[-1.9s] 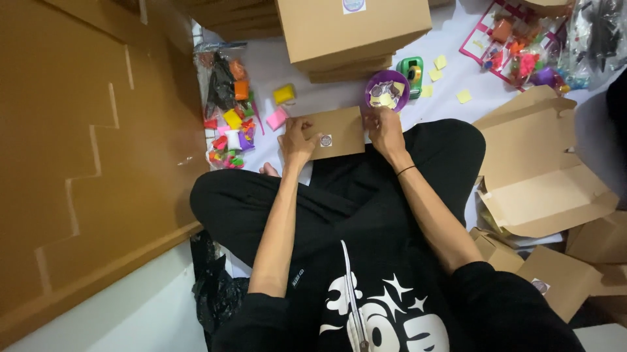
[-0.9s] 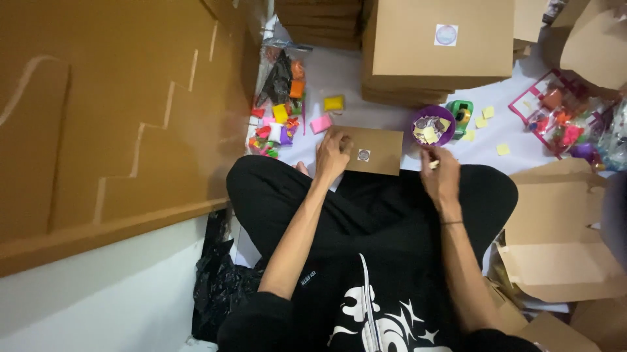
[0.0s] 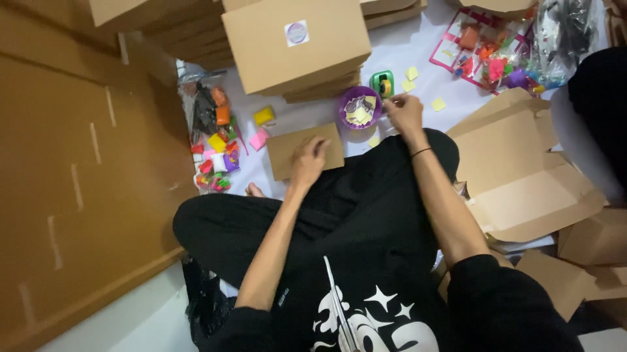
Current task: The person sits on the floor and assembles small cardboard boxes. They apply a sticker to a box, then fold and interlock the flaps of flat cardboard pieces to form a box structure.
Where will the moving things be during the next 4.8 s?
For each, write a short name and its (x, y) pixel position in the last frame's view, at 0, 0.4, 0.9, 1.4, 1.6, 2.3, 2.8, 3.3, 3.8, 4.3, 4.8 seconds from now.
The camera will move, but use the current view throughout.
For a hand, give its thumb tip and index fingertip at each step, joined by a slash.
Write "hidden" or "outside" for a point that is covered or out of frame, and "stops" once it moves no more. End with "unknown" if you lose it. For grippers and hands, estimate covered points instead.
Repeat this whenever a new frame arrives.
small cardboard box with sticker: (305, 152) (295, 149) (295, 149) (295, 149) (295, 149) (295, 149) (295, 149) (295, 149) (294, 154) (301, 152) (258, 152)
left hand: (328, 140)/(326, 138) (388, 86)/(375, 90) (378, 86)/(369, 88) (380, 82)/(373, 80) (380, 83)/(371, 81) (380, 90)/(372, 91) (376, 93)/(370, 99) (375, 102)/(370, 97) (305, 152)/(298, 145) (278, 156)/(276, 162) (225, 185)/(231, 179)
right hand: (387, 102)/(390, 99) (382, 100)/(382, 98) (375, 102)/(376, 100) (375, 100)/(376, 98) (377, 102)/(377, 100) (378, 109)/(378, 107) (377, 111)/(378, 109) (381, 112)/(386, 110) (363, 132)/(368, 129) (325, 152)/(335, 140) (330, 159)/(328, 159)

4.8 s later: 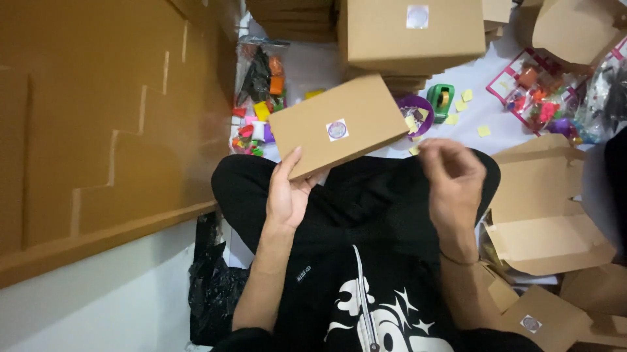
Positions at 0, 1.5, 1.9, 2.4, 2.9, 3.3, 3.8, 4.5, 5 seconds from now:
small cardboard box with sticker: (338, 126) (384, 101) (385, 105) (386, 103) (391, 129) (389, 105) outside outside outside
left hand: (298, 149)/(302, 146) (323, 136)/(333, 131) (327, 139)/(337, 135) (328, 143)/(335, 134) (337, 156)/(343, 147) (322, 134)/(321, 121) outside outside outside
right hand: (423, 146)/(422, 146) (390, 157)/(457, 115) (387, 150)/(452, 128) (389, 150)/(442, 146) (394, 158)/(432, 148) (511, 115)/(520, 102) outside outside outside

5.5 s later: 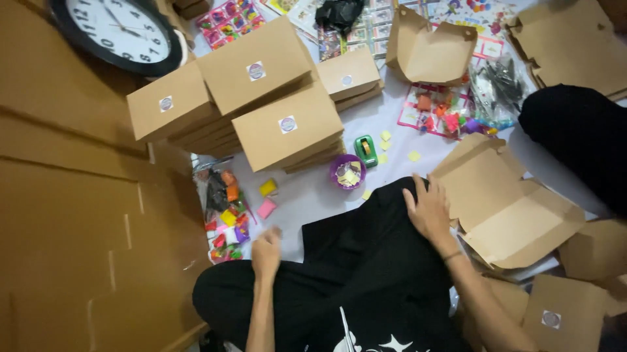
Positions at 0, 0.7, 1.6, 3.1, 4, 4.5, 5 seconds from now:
flat die-cut cardboard sheet: (505, 205) (517, 210) (503, 219) (361, 216) (329, 200) (348, 203) (520, 162)
left hand: (274, 232)/(276, 236) (375, 223)/(377, 221) (435, 220)/(437, 213) (268, 243)/(275, 238) (264, 269)/(269, 264) (277, 268)/(279, 257) (306, 261)/(309, 254)
right hand: (404, 191)/(413, 176) (516, 228)/(521, 218) (556, 268)/(573, 261) (437, 190)/(430, 181) (404, 183)/(396, 167) (426, 187)/(422, 172) (551, 172)/(562, 156)

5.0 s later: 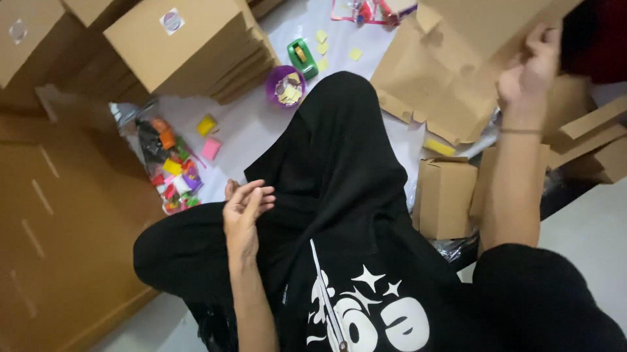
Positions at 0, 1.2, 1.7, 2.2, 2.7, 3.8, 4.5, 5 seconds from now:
flat die-cut cardboard sheet: (495, 29) (467, 79) stops
foldable cardboard box blank: outside outside outside outside outside hidden (163, 227) (208, 214)
left hand: (257, 191)/(261, 182) (290, 185)/(294, 181) (278, 179)/(284, 176) (277, 189)/(280, 188) (273, 200)/(274, 199) (278, 194)/(281, 191) (225, 220)/(227, 194) (208, 246)/(198, 228)
right hand: (528, 35)/(544, 10) (512, 129)/(508, 130) (495, 49)/(497, 51) outside outside unknown

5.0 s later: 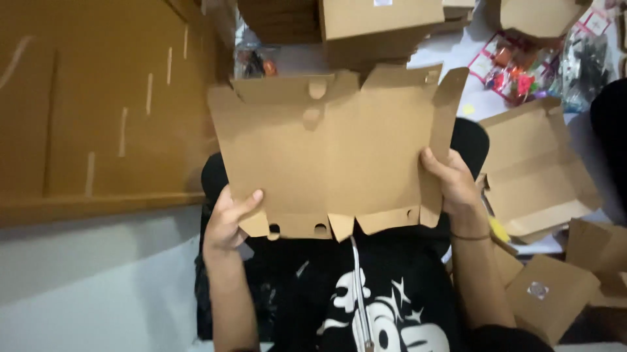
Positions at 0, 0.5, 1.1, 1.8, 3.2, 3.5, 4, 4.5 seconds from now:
foldable cardboard box blank: (333, 156) (338, 159) (355, 130) (340, 158) (338, 167) (340, 172) (340, 174) (343, 175)
left hand: (260, 194)/(258, 174) (282, 200)/(274, 193) (330, 93)/(332, 88) (287, 137)/(289, 138) (365, 137)/(355, 133) (361, 135)/(357, 141) (362, 140)/(358, 143) (357, 146)/(356, 144)
right hand: (425, 148)/(420, 157) (411, 148)/(408, 160) (404, 102)/(395, 101) (394, 114)/(391, 121) (379, 134)/(377, 137) (370, 130)/(369, 132) (364, 134)/(364, 136) (360, 142)/(365, 136)

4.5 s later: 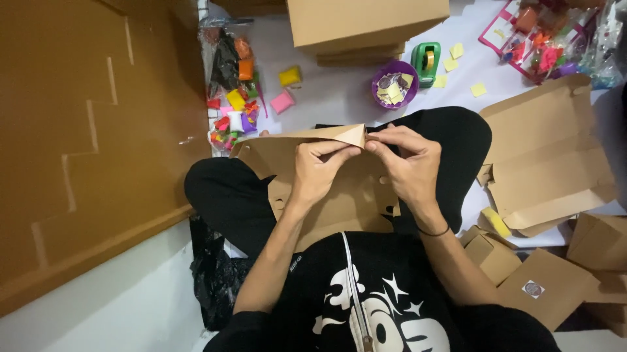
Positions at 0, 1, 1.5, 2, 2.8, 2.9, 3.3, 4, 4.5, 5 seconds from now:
foldable cardboard box blank: (343, 186) (334, 187) (324, 184) (332, 185) (350, 159) (351, 158) (352, 163) (347, 165) stops
left hand: (359, 150)/(358, 146) (348, 146)/(347, 146) (343, 140)/(351, 138) (350, 142)/(352, 137) (304, 111)/(302, 129) (305, 111)/(303, 129) (304, 115)/(293, 95) (304, 123)/(306, 115) (299, 119)/(305, 110) (315, 123)/(313, 120)
right hand: (363, 144)/(369, 136) (357, 145)/(366, 140) (352, 144)/(366, 123) (369, 134)/(369, 117) (407, 98)/(400, 96) (408, 99)/(402, 97) (412, 102)/(411, 77) (313, 101)/(318, 105) (327, 117)/(326, 117) (324, 123)/(324, 123)

